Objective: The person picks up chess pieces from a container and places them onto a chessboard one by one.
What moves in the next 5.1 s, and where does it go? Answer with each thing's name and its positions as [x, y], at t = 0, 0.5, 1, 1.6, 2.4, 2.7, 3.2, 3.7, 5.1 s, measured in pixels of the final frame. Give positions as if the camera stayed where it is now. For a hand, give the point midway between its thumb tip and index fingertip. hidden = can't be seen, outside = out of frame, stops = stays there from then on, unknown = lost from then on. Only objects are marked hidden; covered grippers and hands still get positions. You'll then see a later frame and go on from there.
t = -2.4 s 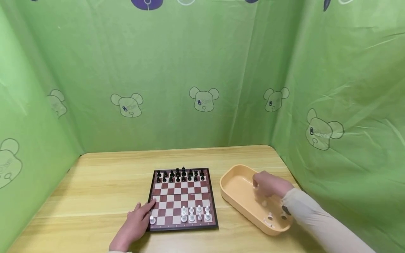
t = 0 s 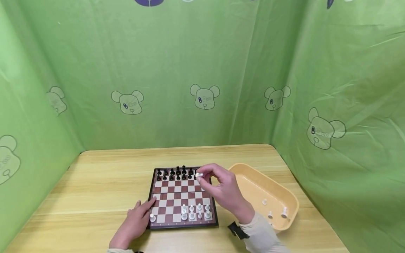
white chess pawn: [199, 175] [179, 191] [172, 199] [174, 203] [176, 206] stops
right hand: [208, 176] [189, 191] [182, 198] [183, 201] [186, 206] [188, 207] [186, 207] [207, 196] [277, 214]

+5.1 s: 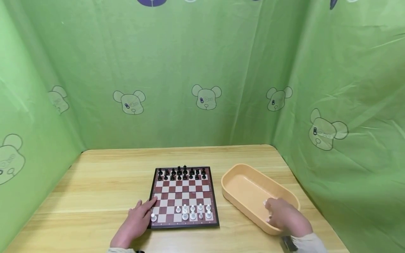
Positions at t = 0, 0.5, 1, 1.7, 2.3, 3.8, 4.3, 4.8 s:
white chess pawn: hidden [266, 214] [262, 214] [260, 210] [258, 185] [226, 169] [202, 174] [177, 186]
right hand: [278, 215] [273, 213] [272, 213] [265, 200] [265, 183] [239, 170] [215, 174] [189, 183]

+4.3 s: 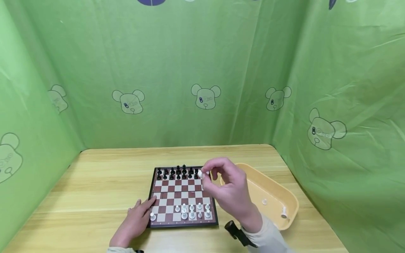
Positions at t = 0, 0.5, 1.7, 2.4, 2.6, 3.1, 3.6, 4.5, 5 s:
white chess pawn: [201, 173] [176, 185] [166, 200] [167, 205] [168, 207] stops
right hand: [214, 173] [188, 182] [175, 200] [175, 204] [175, 205] [179, 201] [217, 192] [273, 199] [272, 206]

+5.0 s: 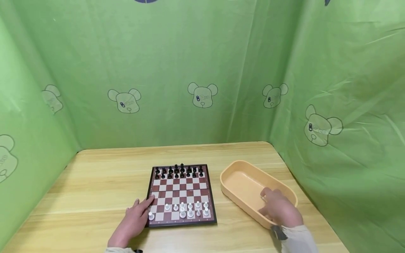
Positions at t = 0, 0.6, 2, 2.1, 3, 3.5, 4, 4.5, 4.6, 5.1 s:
white chess pawn: [263, 197] [266, 199] [245, 176] [242, 176] [219, 197] [178, 176] [159, 177] [153, 188] [152, 189] [155, 198]
right hand: [270, 203] [273, 200] [253, 175] [251, 176] [231, 198] [187, 176] [168, 177] [163, 185] [162, 186] [164, 196]

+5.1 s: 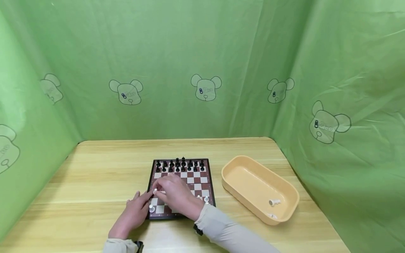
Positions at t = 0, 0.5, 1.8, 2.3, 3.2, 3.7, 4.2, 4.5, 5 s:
white chess pawn: [155, 191] [159, 197] [160, 200] stops
white chess queen: [274, 202] [274, 202] [274, 202] [274, 202] [270, 200] [269, 201] [266, 196] [267, 190] [266, 185]
right hand: [165, 189] [168, 195] [170, 197] [192, 192] [279, 202] [279, 203] [272, 196] [272, 190] [274, 184]

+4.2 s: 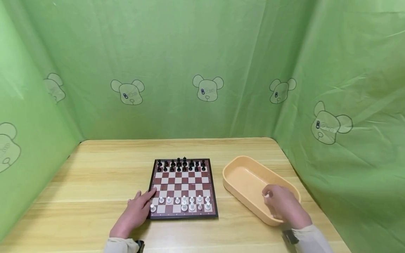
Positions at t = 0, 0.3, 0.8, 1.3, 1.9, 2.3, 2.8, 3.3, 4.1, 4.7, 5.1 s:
white chess queen: [267, 196] [267, 190] [266, 186] [264, 184] [257, 173] [249, 168] [237, 169] [221, 170] [192, 176] [177, 185] [172, 191]
right hand: [273, 197] [273, 191] [275, 184] [270, 182] [264, 174] [256, 170] [245, 172] [229, 173] [200, 178] [185, 186] [180, 190]

